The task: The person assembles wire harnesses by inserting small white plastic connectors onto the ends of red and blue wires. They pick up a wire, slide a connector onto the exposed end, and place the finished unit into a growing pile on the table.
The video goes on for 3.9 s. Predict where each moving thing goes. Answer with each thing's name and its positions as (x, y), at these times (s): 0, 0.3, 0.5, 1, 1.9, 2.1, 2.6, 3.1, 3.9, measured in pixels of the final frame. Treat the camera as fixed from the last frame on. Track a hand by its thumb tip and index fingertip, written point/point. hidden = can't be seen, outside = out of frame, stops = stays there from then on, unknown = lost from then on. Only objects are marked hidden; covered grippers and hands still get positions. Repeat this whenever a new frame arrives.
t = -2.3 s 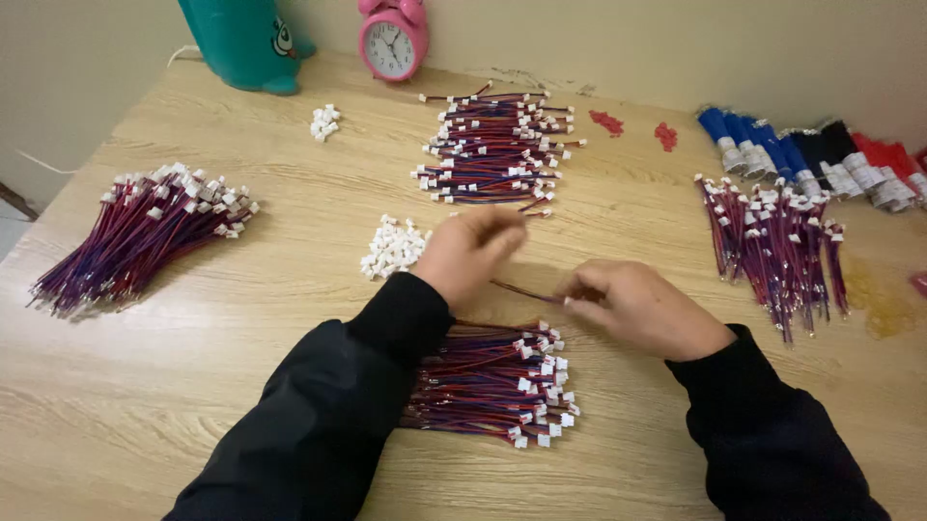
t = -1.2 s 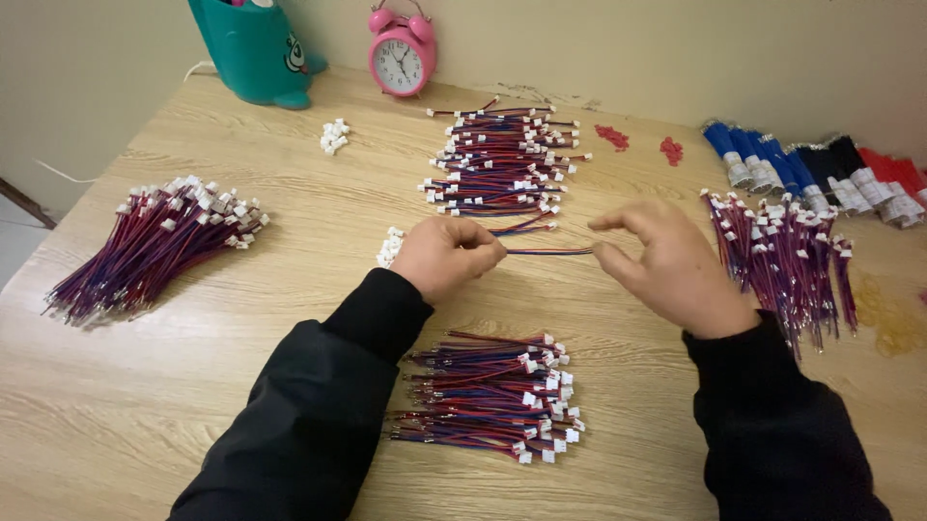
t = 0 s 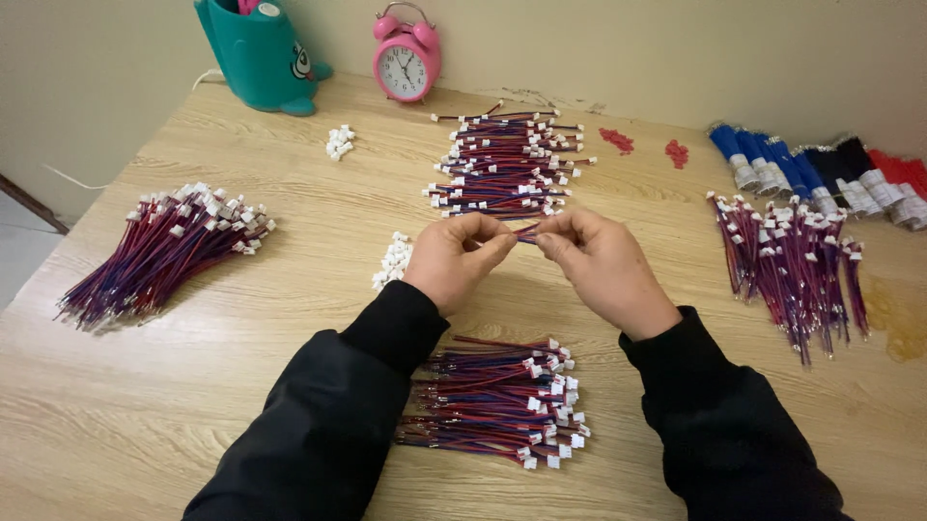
red and blue wire pair with white plug: (527, 239) (533, 236) (531, 236) (513, 253) (522, 271) (526, 269) stops
small white plastic connector: hidden hidden hidden hidden hidden (486, 237) (504, 244) (508, 245) (508, 251)
left hand: (514, 243)/(512, 235) (511, 238)/(510, 235) (515, 236)/(516, 235) (498, 248)/(503, 239) (452, 248)/(447, 233) (482, 248)/(482, 230) (508, 252)/(506, 237) stops
right hand: (540, 235)/(535, 225) (545, 228)/(543, 215) (544, 233)/(538, 220) (517, 249)/(517, 249) (523, 266)/(520, 267) (528, 264)/(525, 266) (534, 257)/(530, 257) (535, 260)/(529, 262) (531, 265)/(530, 266)

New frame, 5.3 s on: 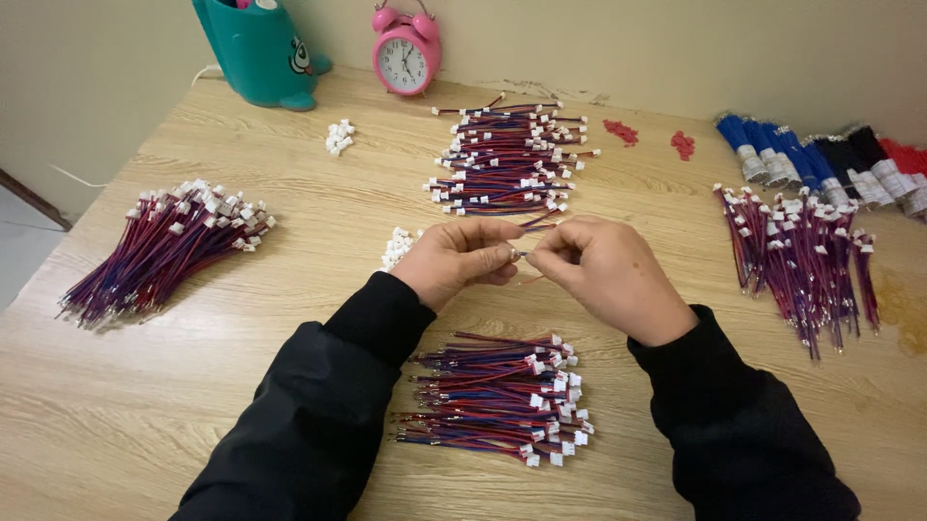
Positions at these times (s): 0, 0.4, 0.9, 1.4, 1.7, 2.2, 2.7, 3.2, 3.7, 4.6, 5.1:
red and blue wire pair with white plug: (533, 265) (532, 266) (530, 265) (534, 265) (534, 265) (539, 264) (531, 265) (527, 251) (522, 241) (527, 230) (530, 231)
small white plastic connector: (514, 253) (516, 257) (515, 256) (515, 255) (517, 256) (519, 254) (517, 256) (506, 245) stops
left hand: (511, 254)/(518, 232) (514, 259)/(516, 226) (510, 255)/(516, 240) (510, 254)/(515, 242) (510, 255)/(515, 241) (511, 256)/(515, 242) (511, 256)/(515, 244) (498, 242)/(503, 230) stops
right hand: (536, 259)/(540, 259) (538, 266)/(535, 265) (537, 265)/(538, 266) (540, 266)/(541, 266) (538, 265)/(538, 263) (537, 263)/(540, 262) (530, 266)/(531, 264) (515, 264)/(510, 251) (513, 249)/(513, 247) (532, 242)/(532, 247) (531, 242)/(530, 247)

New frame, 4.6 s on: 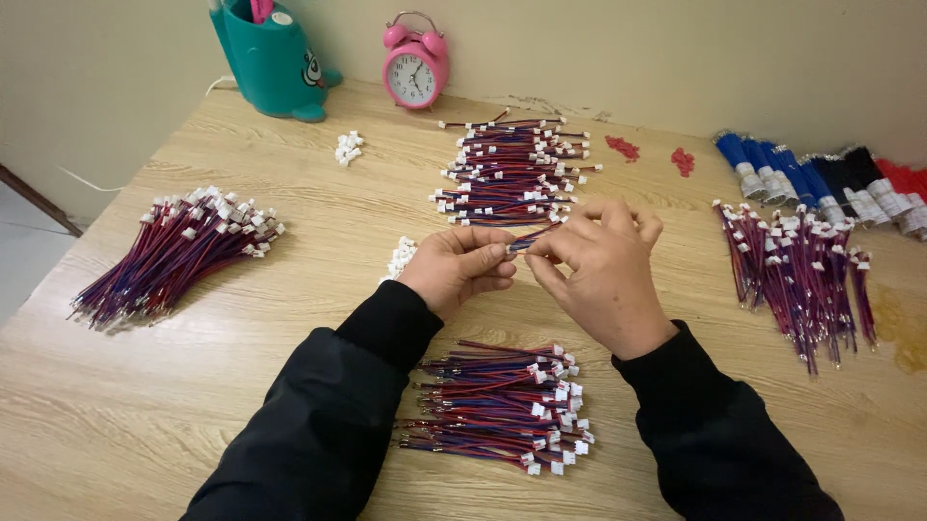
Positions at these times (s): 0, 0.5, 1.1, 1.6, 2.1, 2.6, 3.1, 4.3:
small white plastic connector: (507, 249) (508, 249) (515, 254) (485, 246) stops
red and blue wire pair with white plug: (507, 347) (507, 347) (507, 347) (507, 347) (508, 345) (514, 346) (516, 342) (533, 254)
left hand: (502, 250)/(509, 241) (503, 251)/(509, 241) (510, 256)/(514, 247) (486, 232)/(489, 209) (527, 280)/(539, 262) (534, 289)/(544, 275) (533, 289)/(543, 274) (541, 274)/(543, 266)
right hand: (535, 253)/(536, 258) (535, 254)/(534, 258) (531, 254)/(532, 260) (541, 307)/(540, 300) (551, 355)/(559, 345) (549, 350)/(549, 338) (554, 362)/(553, 347) (551, 259)/(549, 241)

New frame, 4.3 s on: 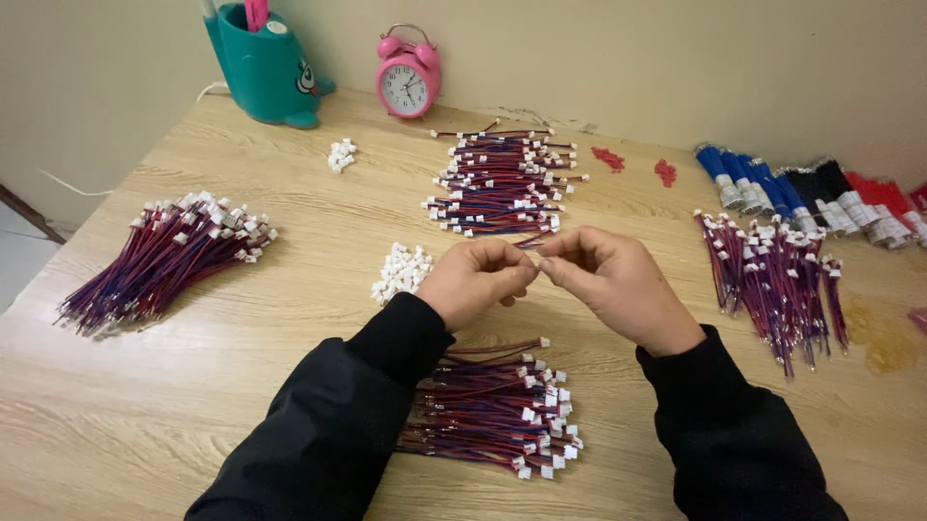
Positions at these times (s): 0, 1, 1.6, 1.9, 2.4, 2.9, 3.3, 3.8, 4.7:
red and blue wire pair with white plug: (524, 259) (523, 267) (525, 257) (525, 251) (517, 259) (511, 267) (502, 257) (503, 278) (519, 270)
left hand: (532, 279)/(534, 272) (516, 274)/(520, 265) (510, 261)/(506, 256) (509, 256)/(507, 251) (503, 257)/(503, 250) (497, 262)/(497, 260) (492, 254)/(491, 247) (463, 278)/(459, 269) (489, 256)/(492, 242)
right hand: (542, 265)/(539, 247) (529, 269)/(520, 266) (539, 261)/(533, 264) (541, 249)/(535, 256) (525, 261)/(518, 259) (517, 271)/(520, 268) (506, 261)/(505, 261) (504, 273)/(504, 274) (523, 265)/(521, 268)

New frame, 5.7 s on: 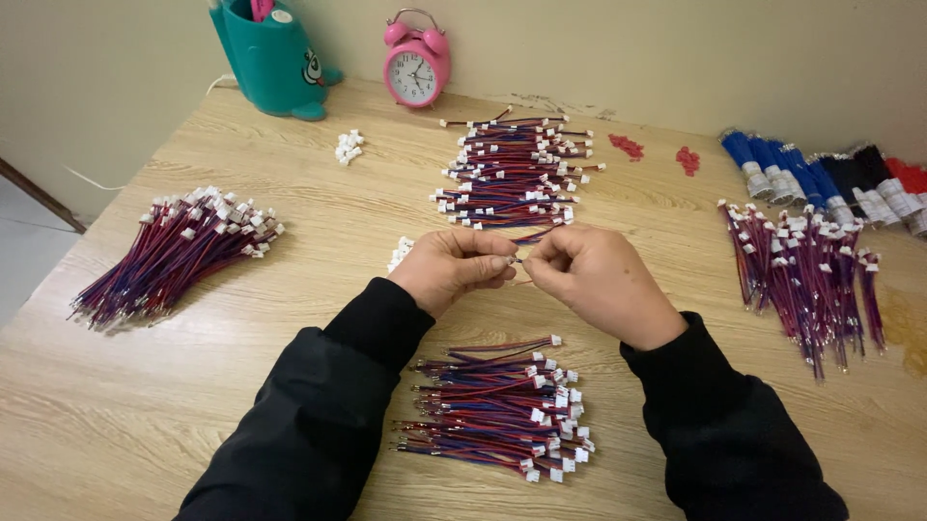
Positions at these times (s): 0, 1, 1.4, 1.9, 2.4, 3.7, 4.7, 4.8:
red and blue wire pair with white plug: (529, 271) (528, 272) (528, 272) (526, 275) (524, 270) (518, 244) stops
small white plastic connector: (511, 260) (513, 261) (514, 261) (517, 266) (514, 260) (498, 242) stops
left hand: (507, 265)/(511, 248) (505, 261)/(512, 249) (507, 264)/(512, 250) (509, 268)/(513, 255) (506, 263)/(512, 250) (494, 240)/(500, 229) stops
right hand: (527, 267)/(531, 267) (531, 267)/(528, 272) (530, 269)/(532, 274) (528, 273)/(529, 274) (524, 267)/(519, 268) (506, 261)/(504, 259) (527, 245)/(525, 251) (526, 244)/(523, 251)

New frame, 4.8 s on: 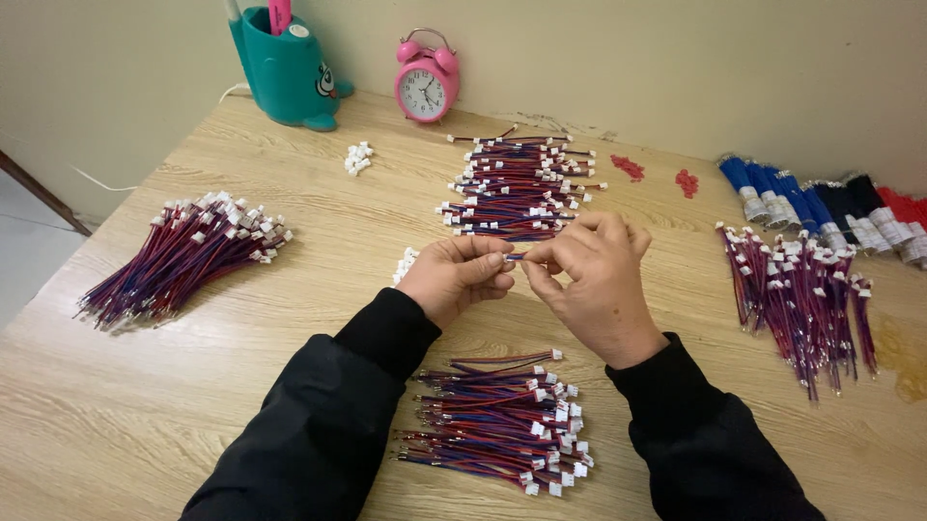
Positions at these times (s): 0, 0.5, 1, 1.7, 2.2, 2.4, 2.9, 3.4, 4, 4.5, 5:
red and blue wire pair with white plug: (505, 357) (505, 357) (505, 357) (509, 352) (563, 333) (548, 321) (554, 307) (498, 308) (502, 286) stops
left hand: (501, 257)/(506, 247) (500, 258)/(506, 250) (506, 262)/(510, 253) (496, 265)/(501, 229) (558, 330)/(561, 325) (539, 323)/(546, 325) (496, 312)/(500, 313) (491, 310)/(496, 310) (486, 293)/(486, 296) (487, 284)/(486, 281) (470, 276)/(478, 269)
right hand: (532, 259)/(530, 266) (530, 259)/(528, 264) (521, 261)/(518, 261) (556, 357)/(550, 340) (566, 338)/(562, 327) (551, 325)/(547, 308) (614, 314)/(609, 301) (504, 302)/(505, 309) (514, 282)/(516, 288) (515, 276)/(509, 271) (506, 284)/(502, 289)

